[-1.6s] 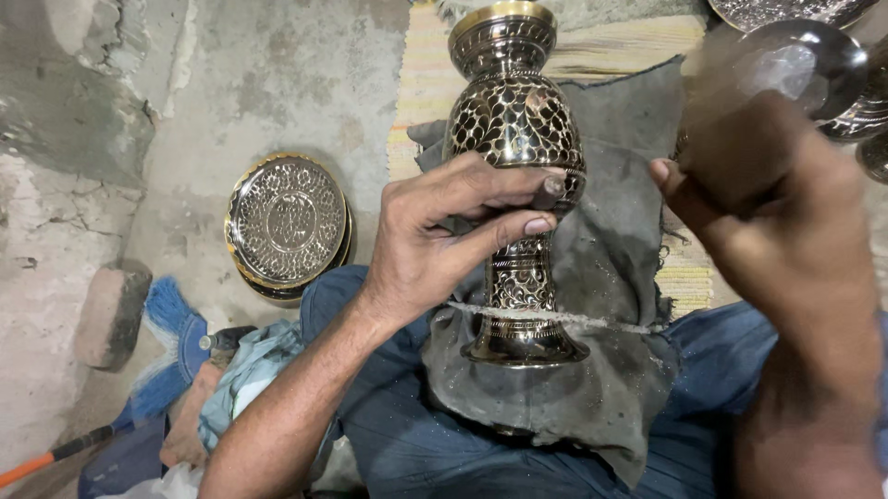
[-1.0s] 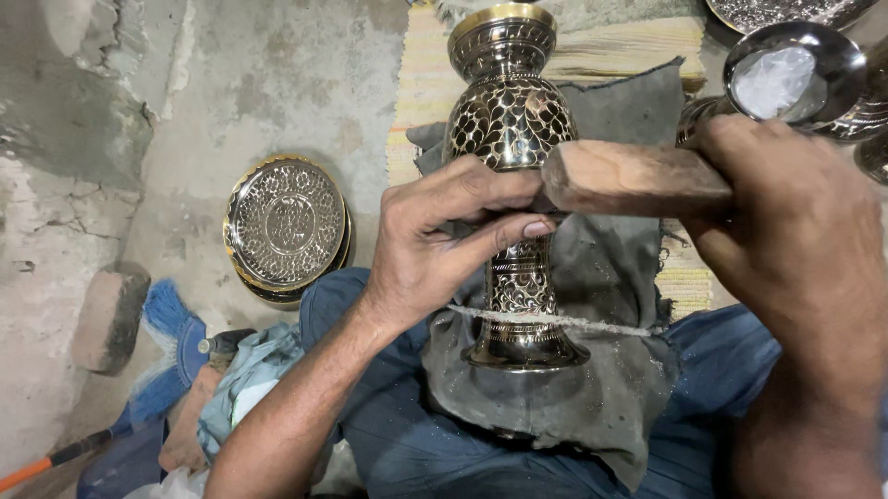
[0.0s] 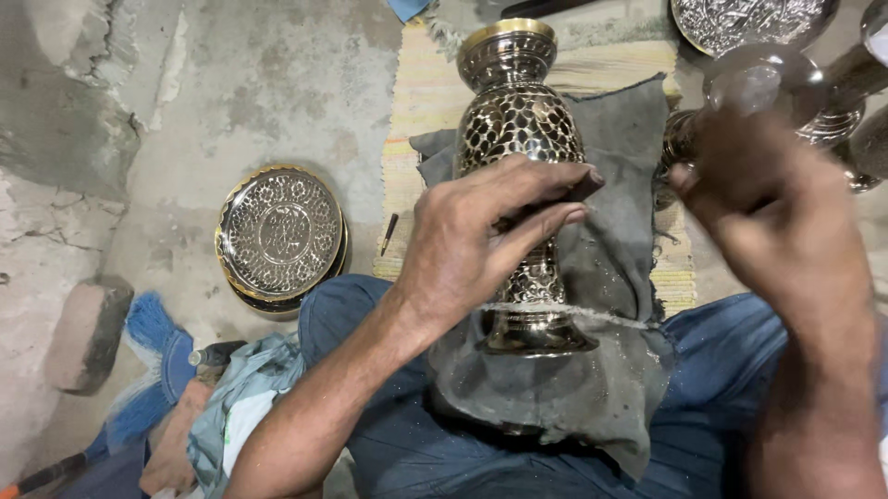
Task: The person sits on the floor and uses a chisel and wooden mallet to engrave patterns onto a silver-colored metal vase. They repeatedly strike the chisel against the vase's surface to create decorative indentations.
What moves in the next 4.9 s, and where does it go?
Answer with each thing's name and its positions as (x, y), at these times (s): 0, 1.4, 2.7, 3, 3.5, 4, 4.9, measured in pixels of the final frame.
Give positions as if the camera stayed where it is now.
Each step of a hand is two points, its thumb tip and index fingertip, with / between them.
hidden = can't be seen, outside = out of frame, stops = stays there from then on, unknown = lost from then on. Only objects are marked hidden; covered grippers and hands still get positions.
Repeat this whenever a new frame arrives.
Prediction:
small metal chisel: (583, 189) (526, 188) (525, 181) (523, 182) (521, 180) (541, 181) (440, 278)
wooden mallet stick: (742, 132) (635, 124) (703, 62) (714, 63) (763, 59) (751, 67) hidden
left hand: (576, 224)/(583, 172) (528, 209)/(526, 175) (524, 211)/(520, 169) (520, 211)/(518, 170) (521, 207)/(514, 162) (536, 208)/(529, 167) (436, 277)/(416, 257)
right hand: (685, 197)/(711, 176) (694, 143)/(686, 94) (657, 111)/(673, 66) (671, 123)/(701, 100) (701, 110)/(717, 102) (707, 130)/(725, 104) (647, 399)/(653, 339)

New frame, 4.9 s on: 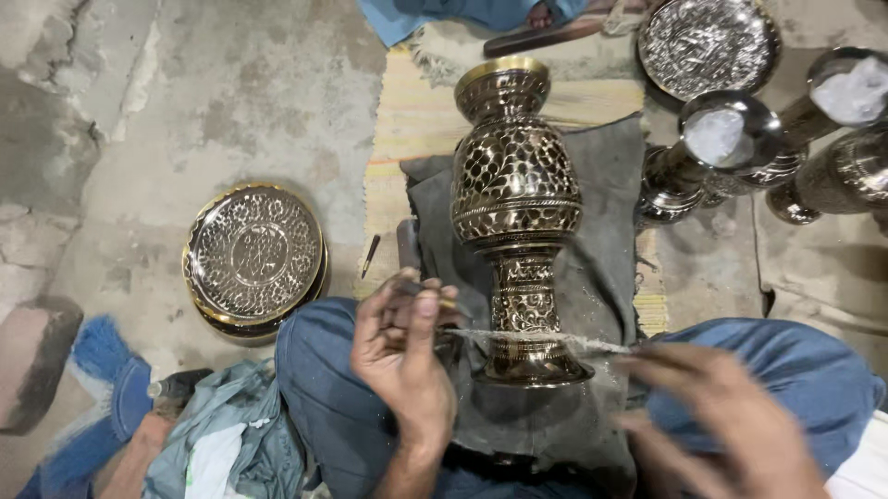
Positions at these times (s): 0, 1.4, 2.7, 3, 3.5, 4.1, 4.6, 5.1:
engraved metal vase: (516, 211) (499, 209) (497, 205) (497, 205) (504, 205) (510, 204) (500, 204) (500, 204)
small metal chisel: (430, 304) (471, 292) (408, 315) (411, 318) (471, 323) (468, 288) (513, 235) (555, 203)
wooden mallet stick: hidden hidden (644, 451) (644, 451) (644, 451) (644, 451) (644, 451) (757, 388)
left hand: (427, 303)/(406, 282) (469, 292)/(446, 267) (401, 313)/(389, 295) (402, 318)/(388, 298) (469, 328)/(440, 299) (460, 289)/(429, 263) (512, 263)/(499, 219) (558, 227)/(557, 188)
right hand: (634, 423)/(638, 364) (541, 361)/(559, 339) outside outside/(629, 496) (559, 384)/(579, 352) (545, 366)/(572, 357) (653, 424)/(669, 384) (757, 386)/(745, 342)

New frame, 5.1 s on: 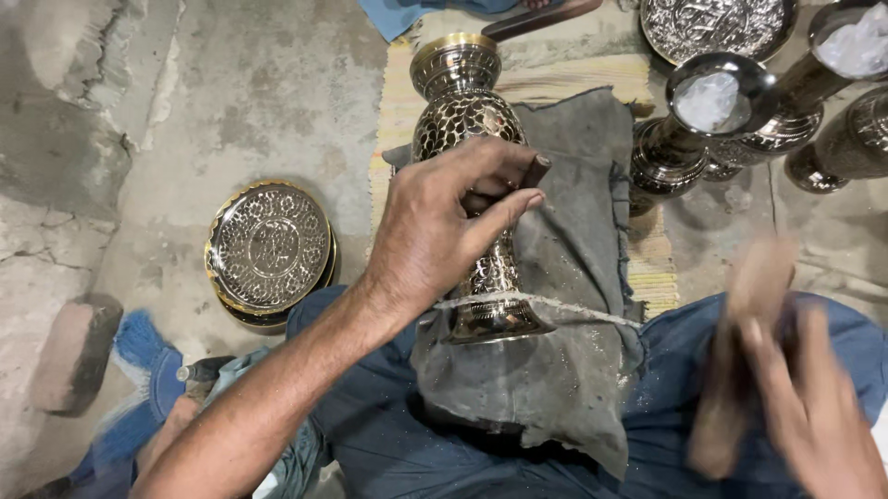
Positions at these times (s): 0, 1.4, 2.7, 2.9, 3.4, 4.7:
wooden mallet stick: (742, 353) (676, 132) (616, 164) (603, 170) (630, 160) (629, 150)
right hand: (769, 362)/(752, 316) (614, 183)/(631, 168) (614, 193)/(622, 175) (608, 197)/(619, 174) (635, 183)/(652, 163) (623, 194)/(642, 161)

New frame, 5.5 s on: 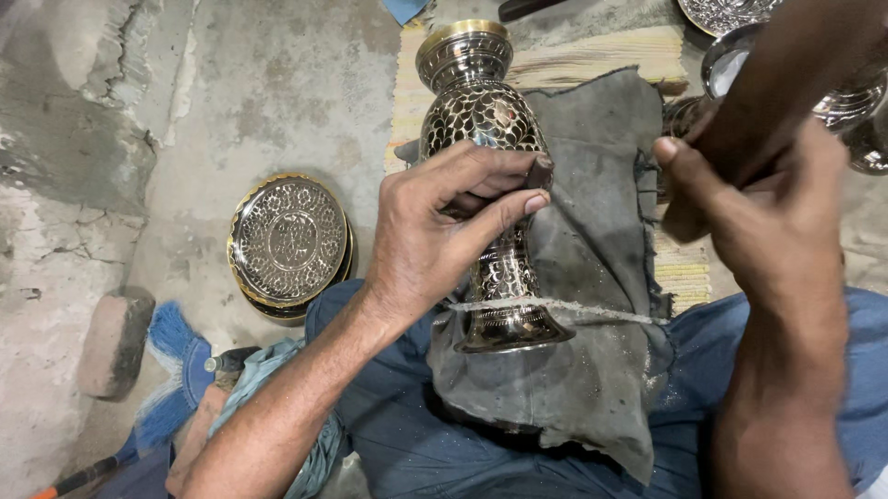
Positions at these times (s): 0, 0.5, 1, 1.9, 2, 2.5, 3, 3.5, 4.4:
wooden mallet stick: (770, 97) (702, 113) (634, 163) (655, 156) (620, 172) (670, 145) (642, 170) (646, 163) (683, 95)
right hand: (669, 169)/(683, 154) (640, 193)/(667, 168) (636, 189)/(663, 164) (633, 195)/(658, 172) (639, 196)/(661, 171) (647, 191)/(664, 169) (648, 190)/(668, 156) (647, 197)/(665, 171) (669, 116)/(681, 86)

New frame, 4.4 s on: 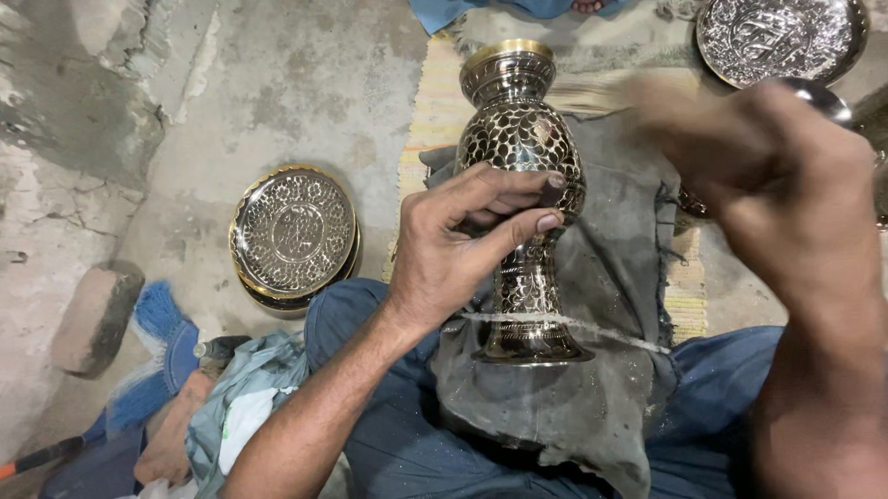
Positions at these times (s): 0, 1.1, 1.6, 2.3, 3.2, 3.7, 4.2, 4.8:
small metal chisel: (549, 193) (549, 196) (545, 204) (541, 204) (552, 193) (559, 189) (562, 193) (440, 112)
wooden mallet stick: (708, 136) (650, 185) (646, 187) (643, 188) (791, 102) (720, 116) (651, 161) (632, 157)
left hand: (548, 225)/(548, 184) (545, 224)/(545, 185) (548, 226)/(548, 189) (545, 226)/(545, 187) (544, 222)/(548, 181) (555, 223)/(554, 178) (554, 228)/(555, 187) (421, 107)/(426, 89)
right hand: (692, 154)/(708, 126) (663, 205)/(686, 168) (669, 203)/(690, 163) (668, 201)/(690, 174) (673, 168)/(692, 163) (658, 197)/(683, 156) (648, 208)/(667, 170) (599, 188)/(610, 121)

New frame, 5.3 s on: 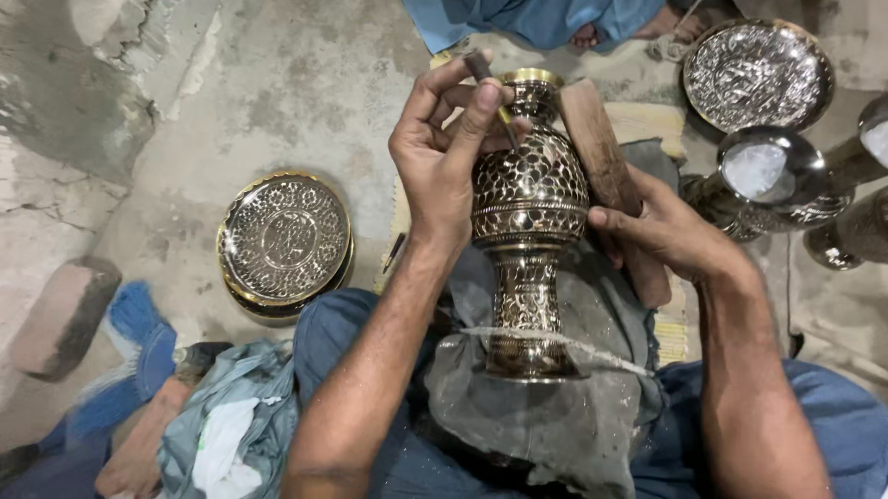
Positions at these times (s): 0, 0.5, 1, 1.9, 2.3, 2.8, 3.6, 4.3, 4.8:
small metal chisel: (493, 98) (567, 215) (565, 210) (560, 218) (564, 211) (566, 211) (567, 214) (580, 210) (578, 220)
wooden mallet stick: (615, 191) (638, 161) (631, 190) (629, 207) (680, 166) (651, 187) (647, 199) (651, 186) (636, 207)
left hand: (488, 93)/(483, 58) (569, 238)/(573, 203) (561, 238)/(560, 204) (560, 241)/(557, 213) (562, 240)/(561, 205) (561, 240)/(559, 206) (564, 238)/(566, 204) (578, 237)/(585, 200) (576, 247)/(574, 213)
right hand: (591, 222)/(600, 164) (647, 227)/(675, 175) (643, 225)/(663, 194) (655, 234)/(660, 184) (638, 216)/(660, 194) (643, 215)/(664, 200) (654, 222)/(662, 197) (653, 206)/(669, 199) (665, 238)/(653, 179)

